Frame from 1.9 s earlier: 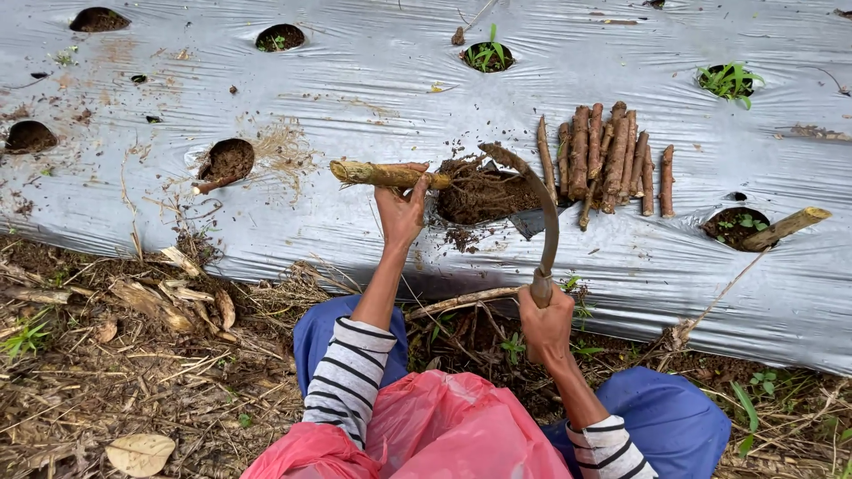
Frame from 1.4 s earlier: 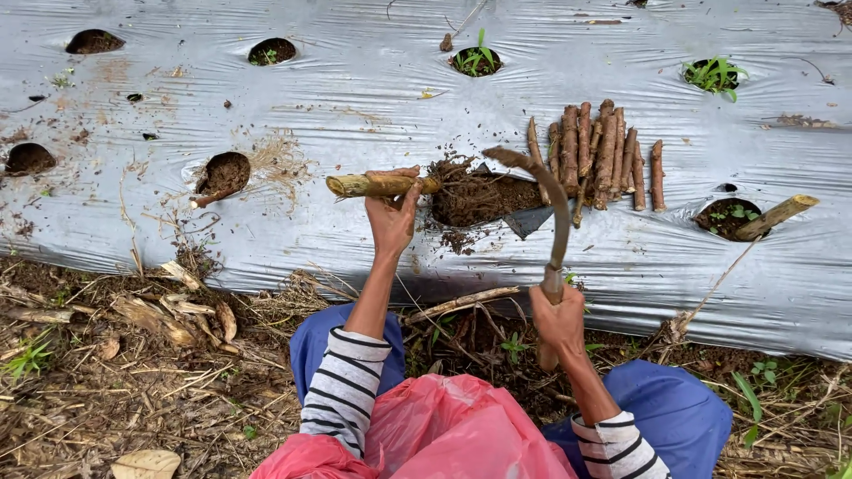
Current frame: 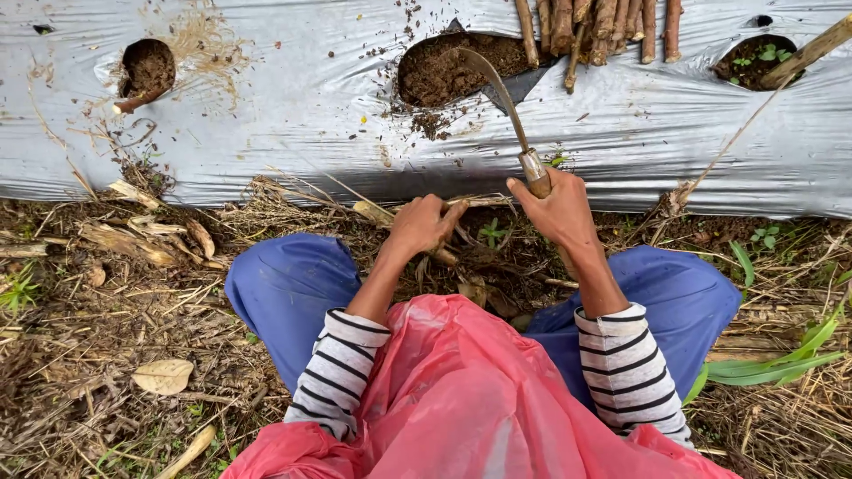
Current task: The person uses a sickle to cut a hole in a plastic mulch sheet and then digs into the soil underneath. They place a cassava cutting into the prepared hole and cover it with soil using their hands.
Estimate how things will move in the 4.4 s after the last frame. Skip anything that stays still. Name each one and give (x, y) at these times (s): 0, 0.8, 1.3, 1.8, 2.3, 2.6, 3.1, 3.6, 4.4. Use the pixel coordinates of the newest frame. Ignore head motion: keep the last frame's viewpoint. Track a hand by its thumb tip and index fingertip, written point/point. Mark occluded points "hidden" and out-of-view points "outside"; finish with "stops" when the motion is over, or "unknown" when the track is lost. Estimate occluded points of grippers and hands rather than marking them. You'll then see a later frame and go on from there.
sickle with wooden handle: (520, 137) (550, 139) (541, 128) (518, 138) (530, 123) (526, 117) (496, 134) (522, 161) (523, 155)
old cassava stump with roots: (403, 232) (383, 272) stops
left hand: (461, 200)/(444, 236) (431, 162)/(435, 132) (431, 167)/(437, 160) (431, 169)/(437, 162) (435, 171)/(438, 161) (431, 162)/(435, 158) (430, 157)/(433, 163) (445, 160)/(444, 168) (417, 170)/(420, 171)
right hand: (512, 185)/(543, 205) (545, 184)/(535, 214) (538, 168)/(534, 203) (520, 172)/(527, 214) (524, 159)/(539, 201) (522, 157)/(542, 195) (485, 164)/(505, 205) (511, 196)/(515, 237) (517, 191)/(518, 231)

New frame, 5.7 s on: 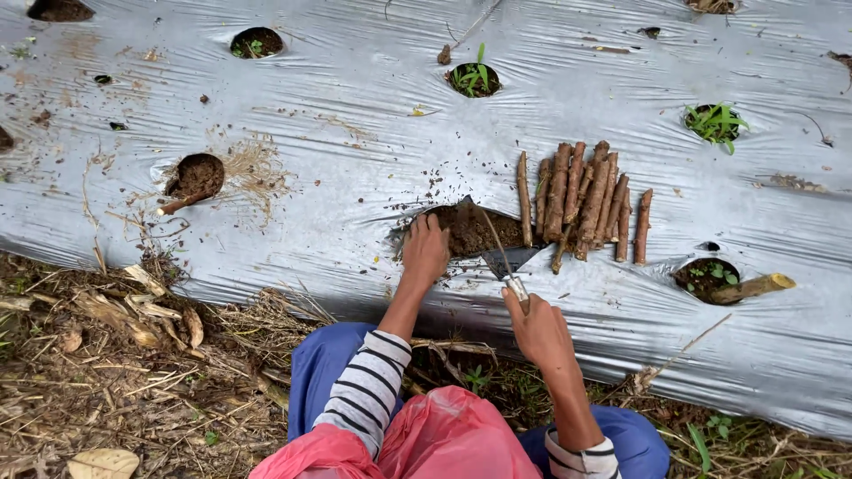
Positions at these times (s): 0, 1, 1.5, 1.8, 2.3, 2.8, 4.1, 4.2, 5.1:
sickle with wooden handle: (507, 263) (515, 217) (518, 215) (520, 215) (512, 226) (493, 286) (476, 272) (483, 276) (488, 291)
clump of brown soil: hidden hidden (453, 228) (445, 209) (370, 189) (374, 203) stops
left hand: (445, 229)/(432, 221) (461, 241)/(440, 226) (464, 240)/(468, 217) (464, 222)/(464, 203) (410, 198)/(393, 165) (445, 270)/(443, 270) (434, 280)/(437, 275) (428, 279)/(432, 273) (435, 266)/(437, 270)
right hand: (503, 294)/(520, 325) (516, 234)/(526, 266) (516, 236)/(532, 269) (516, 238)/(532, 273) (503, 255)/(522, 290) (481, 309)/(476, 346) (467, 292)/(476, 329) (476, 298)/(484, 336) (476, 314)/(479, 342)

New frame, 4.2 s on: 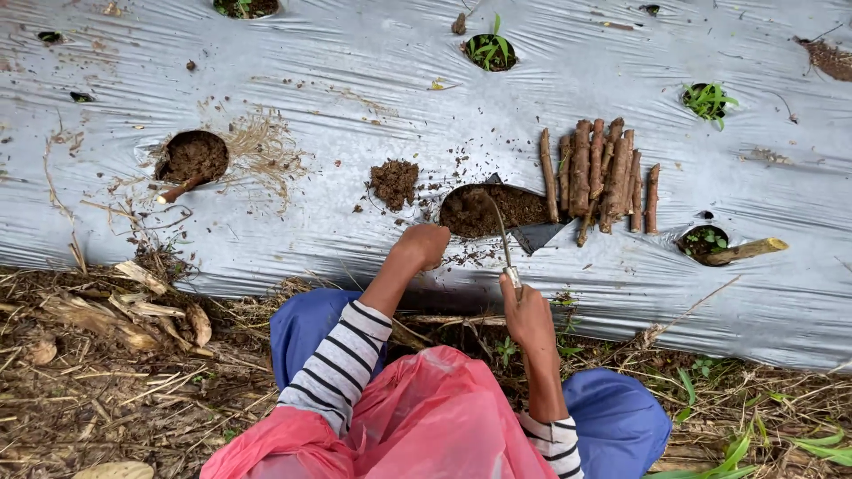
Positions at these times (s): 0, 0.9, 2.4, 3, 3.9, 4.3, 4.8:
sickle with wooden handle: (507, 254) (508, 268) (498, 264) (500, 270) (531, 271) (533, 273) (533, 264)
left hand: (434, 258)/(436, 252) (442, 244)/(443, 248) (447, 248)/(448, 255) (448, 245)/(447, 254) (446, 242)/(445, 246) (473, 222)/(474, 199) (444, 237)/(447, 238)
right hand: (504, 276)/(509, 313) (499, 291)/(500, 318) (495, 286)/(489, 319) (497, 294)/(490, 328) (527, 299)/(522, 331) (534, 300)/(527, 334) (534, 286)/(524, 322)

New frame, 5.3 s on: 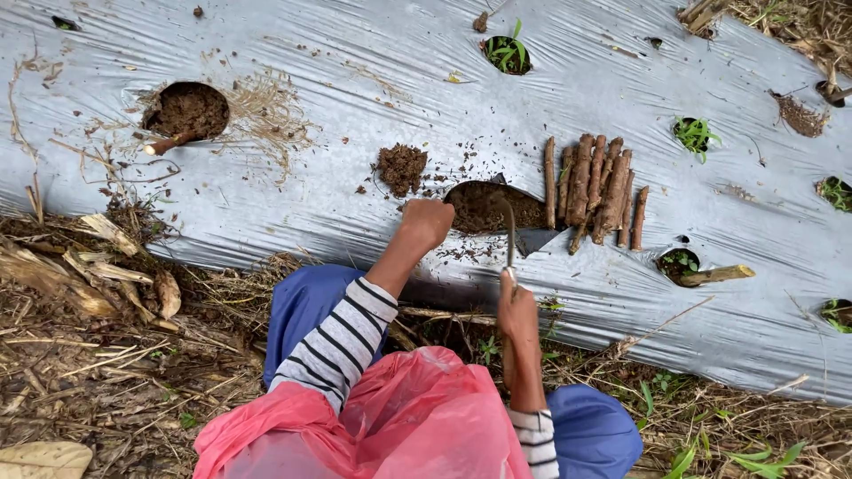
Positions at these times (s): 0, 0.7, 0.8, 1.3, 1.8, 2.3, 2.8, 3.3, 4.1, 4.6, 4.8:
sickle with wooden handle: (510, 255) (491, 247) (498, 242) (513, 244) (500, 241) (509, 256) (494, 248) (493, 245) (508, 250) (473, 244) (493, 247)
left hand: (434, 226)/(436, 231) (427, 227)/(430, 234) (423, 230)/(426, 234) (410, 244)/(412, 238) (417, 246)/(418, 240) (406, 248)/(409, 242) (409, 243)/(411, 239) (419, 248)/(417, 240) (411, 248)/(409, 240) stops
right hand: (507, 275)/(499, 303) (484, 261)/(482, 293) (494, 263)/(493, 293) (513, 263)/(503, 298) (490, 263)/(485, 294) (510, 282)/(494, 312) (484, 269)/(473, 297) (486, 272)/(482, 300) (506, 273)/(493, 300) (465, 262)/(463, 290) (490, 271)/(482, 299)

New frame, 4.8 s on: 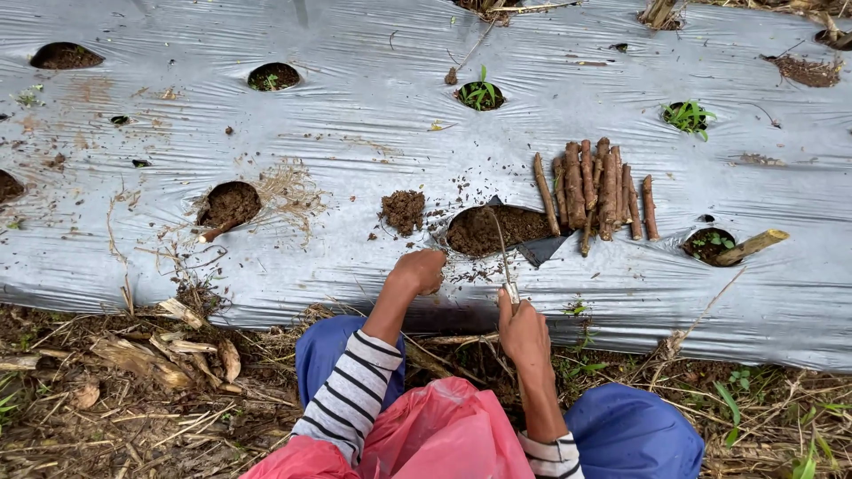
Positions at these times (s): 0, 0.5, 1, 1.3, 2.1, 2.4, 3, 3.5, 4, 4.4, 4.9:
sickle with wooden handle: (506, 269) (482, 278) (503, 268) (514, 270) (536, 264) (556, 231) (531, 207) (531, 212) (528, 215) (537, 215) (522, 268)
left hand: (435, 284)/(433, 277) (432, 279)/(431, 274) (435, 280)/(434, 274) (469, 235)/(467, 215) (472, 231)/(471, 229) (465, 233)/(465, 232) (474, 255)/(470, 228) (467, 238)/(479, 221) (439, 219)/(435, 186) (448, 214)/(446, 178) (447, 277)/(454, 248)
right hand: (504, 291)/(508, 321) (475, 300)/(489, 323) (502, 293)/(510, 319) (516, 298)/(537, 325) (539, 290)/(557, 323) (552, 257)/(556, 287) (527, 227)/(536, 256) (511, 247)/(518, 255) (515, 252)/(519, 260) (528, 245)/(533, 260) (512, 292)/(521, 316)

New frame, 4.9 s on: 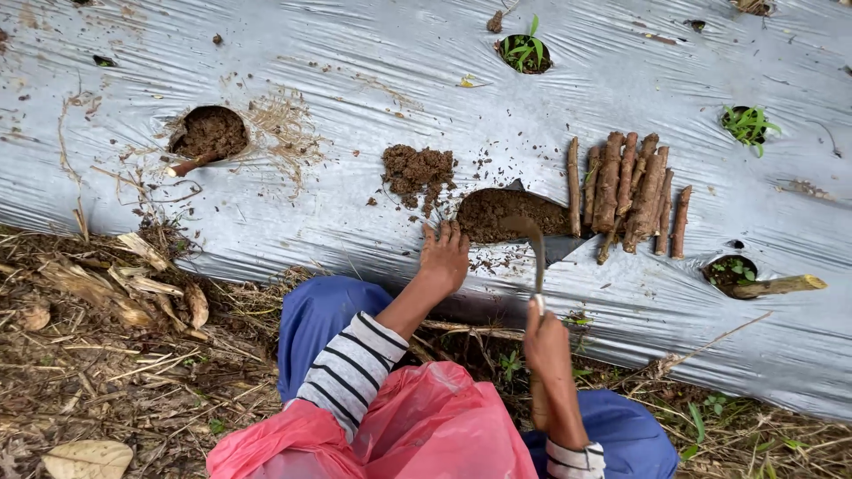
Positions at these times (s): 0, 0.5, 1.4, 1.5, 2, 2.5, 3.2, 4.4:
sickle with wooden handle: (539, 279) (514, 274) (536, 266) (543, 267) (544, 255) (528, 257) (512, 261) (535, 261)
left hand: (452, 267)/(466, 236) (456, 284)/(469, 253) (472, 284)/(478, 273) (481, 291)/(487, 280) (482, 289)/(487, 288) (449, 291)/(460, 270) (434, 283)/(439, 260) (443, 288)/(446, 262)
right hand: (525, 305)/(526, 328) (506, 298)/(507, 327) (530, 292)/(558, 314) (539, 293)/(566, 313) (553, 277)/(579, 306) (529, 277)/(541, 303) (516, 278)/(525, 301) (539, 296)/(550, 310)

